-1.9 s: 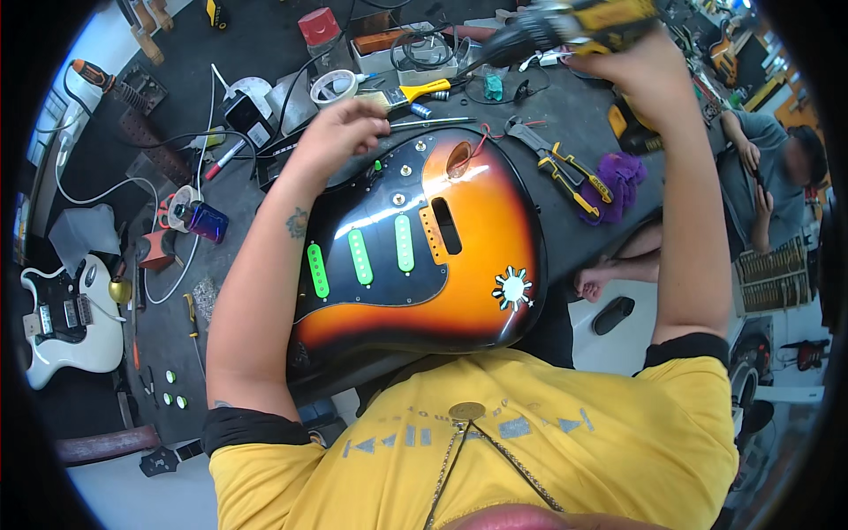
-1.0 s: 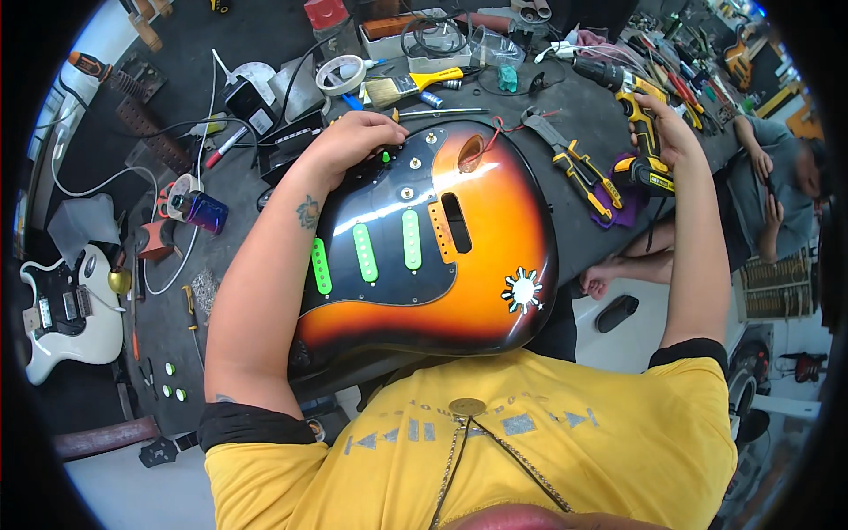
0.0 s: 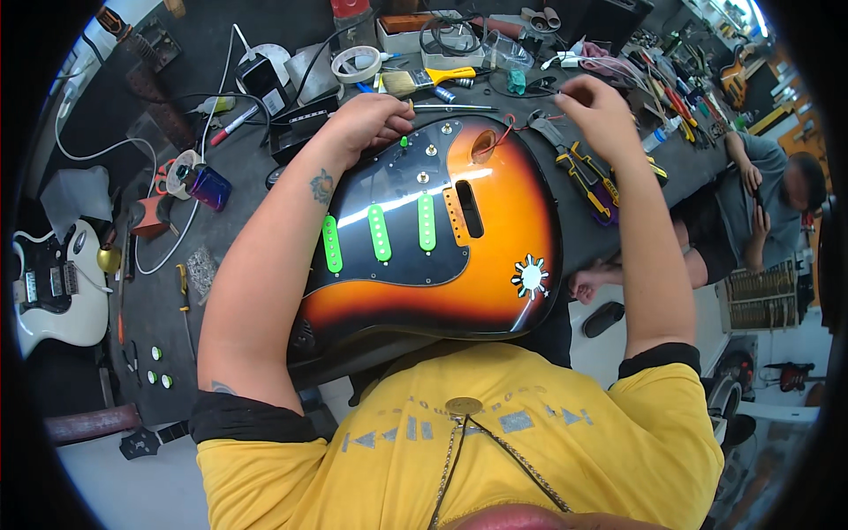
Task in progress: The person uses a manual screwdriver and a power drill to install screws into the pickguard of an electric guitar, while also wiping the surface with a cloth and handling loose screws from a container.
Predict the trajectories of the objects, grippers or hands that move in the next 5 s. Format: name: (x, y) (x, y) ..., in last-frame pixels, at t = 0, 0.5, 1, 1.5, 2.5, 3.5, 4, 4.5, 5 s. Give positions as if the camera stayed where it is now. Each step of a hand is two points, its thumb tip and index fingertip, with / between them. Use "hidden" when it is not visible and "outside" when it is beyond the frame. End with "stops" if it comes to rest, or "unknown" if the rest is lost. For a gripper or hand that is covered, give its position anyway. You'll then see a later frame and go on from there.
large worn black and yellow screwdriver: (429, 107) (409, 107) (500, 24) (560, 84) (514, 121) stops
left hand: (406, 106)/(412, 119) (374, 111)/(376, 108) (214, 286)/(218, 272) (254, 264)/(253, 254) (265, 260)/(264, 253) (403, 314)/(397, 264) (405, 309)/(395, 261) (438, 294)/(416, 237) (333, 284)/(323, 249)
right hand: (558, 96)/(563, 92) (445, 107)/(439, 99) (538, 57)/(528, 61) (586, 119)/(586, 116) (556, 163)/(555, 152) (471, 290)/(455, 256) (470, 263)/(461, 220) (467, 275)/(448, 204) (474, 271)/(443, 190)

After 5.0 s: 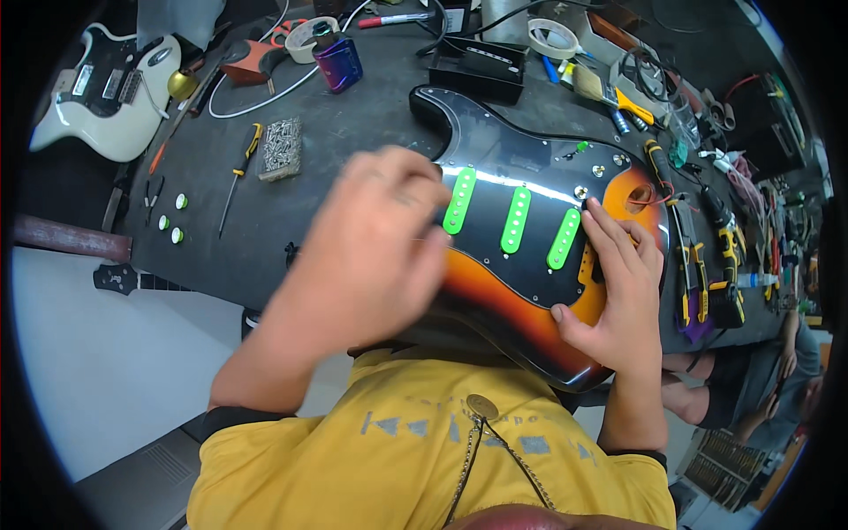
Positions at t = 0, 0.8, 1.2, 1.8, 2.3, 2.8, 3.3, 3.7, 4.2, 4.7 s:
slim yellow and black screwdriver: (241, 167) (241, 167) (241, 167) (241, 167) (241, 167) (241, 167) (241, 167) (241, 167) (248, 149) (239, 160)
left hand: (437, 247)/(446, 202) (403, 243)/(425, 212) (390, 230)/(401, 209) (365, 225)/(389, 208) (364, 235)/(398, 210) (365, 222)/(383, 211) (372, 205)/(383, 203) (389, 207)/(398, 197) (232, 171)/(226, 161) (223, 177)/(220, 171)
right hand: (568, 309)/(591, 216) (564, 312)/(592, 217) (563, 314)/(594, 218) (564, 317)/(593, 219) (561, 314)/(592, 219) (547, 301)/(587, 219) (547, 283)/(588, 220) (564, 284)/(597, 225) (567, 283)/(595, 222) (611, 276)/(628, 241)

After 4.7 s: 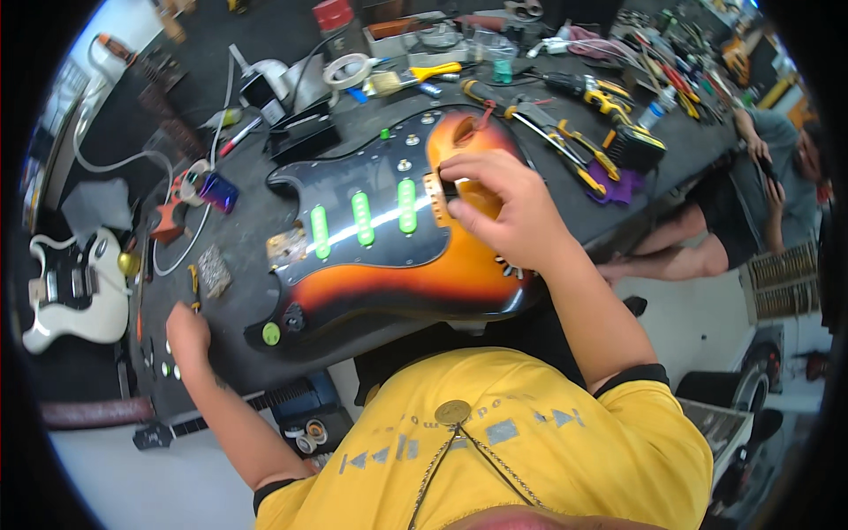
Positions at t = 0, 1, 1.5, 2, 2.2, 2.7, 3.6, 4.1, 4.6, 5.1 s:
slim yellow and black screwdriver: (196, 297) (125, 201) (95, 257) (107, 241) (106, 244) (123, 223) (240, 225) (261, 226) (298, 207) (308, 216)
small metal screw: hidden hidden hidden hidden hidden (265, 195) (380, 269) (380, 270) (353, 259) (357, 258)
left hand: (191, 314)/(187, 312) (160, 189)/(168, 180) (117, 233)/(117, 227) (126, 222)/(128, 216) (128, 223)/(129, 216) (154, 214)/(156, 200) (319, 252)/(317, 234) (334, 256)/(331, 241) (334, 237)/(331, 231) (346, 244)/(342, 239)
right hand: (467, 205)/(462, 170) (573, 161)/(575, 147) (269, 211)/(265, 199) (223, 264)/(220, 256) (217, 270)/(215, 260) (270, 199)/(271, 188) (383, 281)/(407, 252) (377, 279)/(401, 257) (349, 179)/(375, 157) (294, 216)/(250, 188)

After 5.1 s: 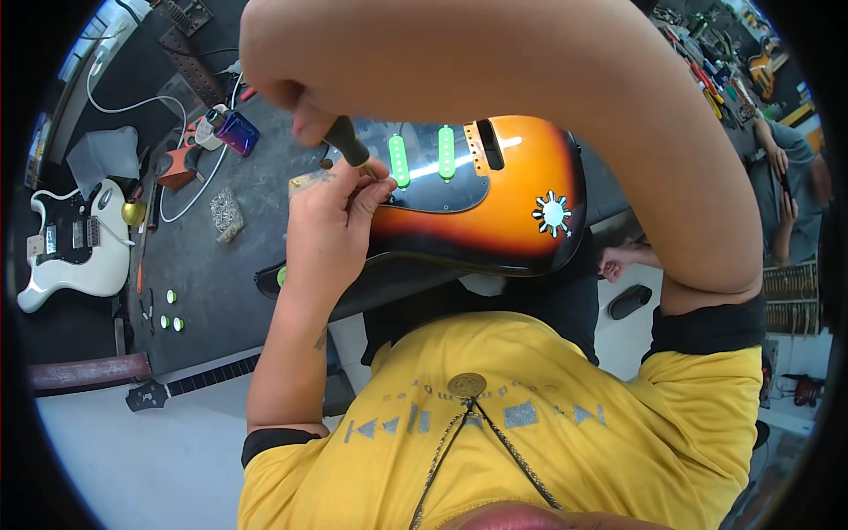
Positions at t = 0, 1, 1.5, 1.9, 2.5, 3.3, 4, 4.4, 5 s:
slim yellow and black screwdriver: (350, 146) (343, 150) (340, 153) (341, 152) (336, 151) (355, 152) (448, 91) (602, 115) (591, 134)
left hand: (380, 184)/(376, 179) (376, 189)/(379, 183) (373, 184)/(380, 184) (371, 183)/(379, 181) (374, 184)/(380, 183) (377, 187)/(382, 186) (196, 194)/(195, 178) (221, 217)/(216, 211) (206, 193)/(207, 191)
right hand: (352, 128)/(300, 99) (295, 129)/(332, 92) (308, 139)/(335, 112) (315, 134)/(334, 110) (325, 124)/(332, 106) (380, 119)/(372, 103) (496, 64)/(510, 55) (666, 98)/(637, 86) (650, 116)/(618, 108)

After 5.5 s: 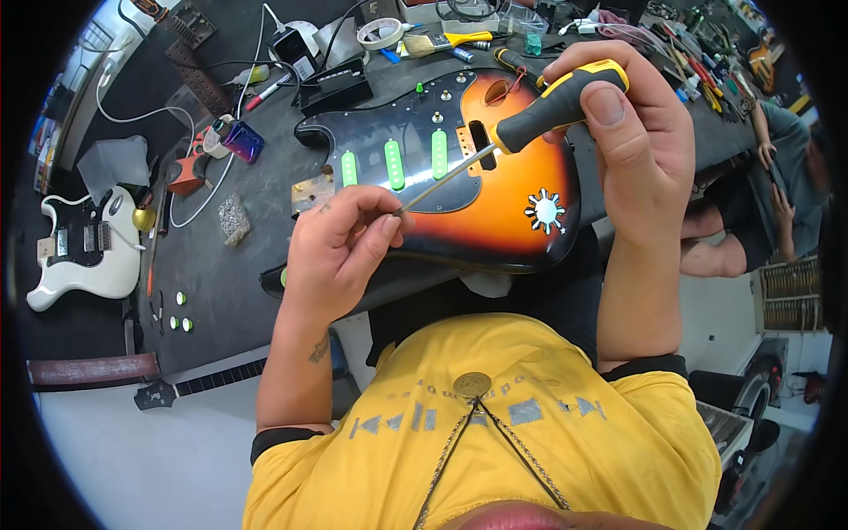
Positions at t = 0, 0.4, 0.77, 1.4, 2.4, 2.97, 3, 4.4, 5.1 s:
slim yellow and black screwdriver: (514, 132) (510, 139) (499, 147) (388, 133) (403, 189) hidden hidden hidden hidden
small metal screw: (399, 212) (402, 216) (402, 215) (443, 208) hidden hidden hidden hidden hidden
left hand: (387, 217)/(392, 208) (394, 223)/(398, 214) (397, 221)/(398, 212) (428, 212)/(429, 201) (422, 206)/(423, 202) (417, 209)/(422, 200) (417, 210)/(422, 201) (413, 206)/(421, 192) (421, 202)/(427, 192)
right hand: (607, 91)/(559, 63) (587, 103)/(552, 79) (557, 113)/(533, 81) (400, 162)/(433, 119) (375, 161)/(347, 111) (386, 197)/(336, 162) (384, 196)/(332, 163) (414, 187)/(371, 157) (420, 198)/(402, 148)

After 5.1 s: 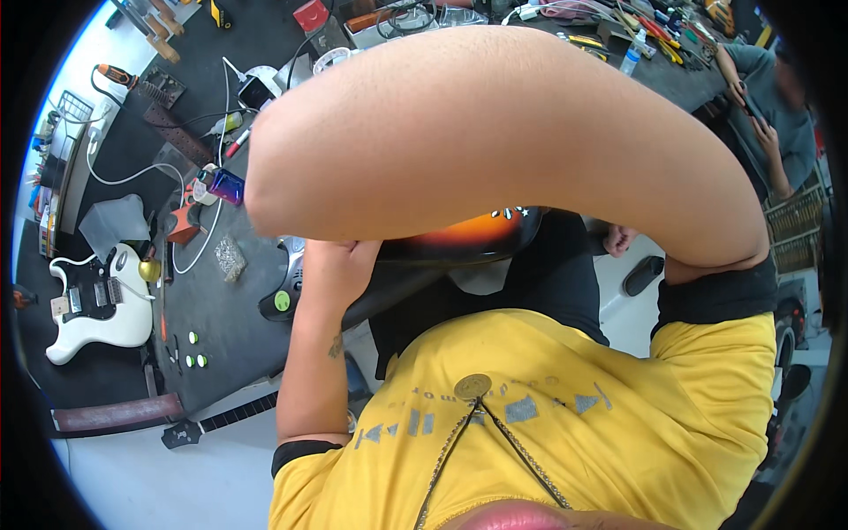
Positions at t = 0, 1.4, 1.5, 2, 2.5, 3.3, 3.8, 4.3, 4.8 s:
slim yellow and black screwdriver: hidden hidden hidden hidden hidden (356, 178) (370, 144) (492, 46) (519, 79)
left hand: (377, 219)/(381, 208) (385, 211)/(387, 202) (383, 212)/(386, 204) (384, 211)/(390, 204) (382, 209)/(388, 200) (385, 206)/(391, 203) (292, 231)/(287, 200) (395, 244)/(385, 218) (220, 273)/(214, 265)
right hand: (348, 212)/(330, 175) (344, 173)/(335, 153) (336, 176)/(328, 154) (342, 170)/(332, 144) (345, 181)/(334, 147) (359, 163)/(339, 149) (397, 98)/(404, 79) (539, 63)/(523, 60) (545, 88)/(521, 81)

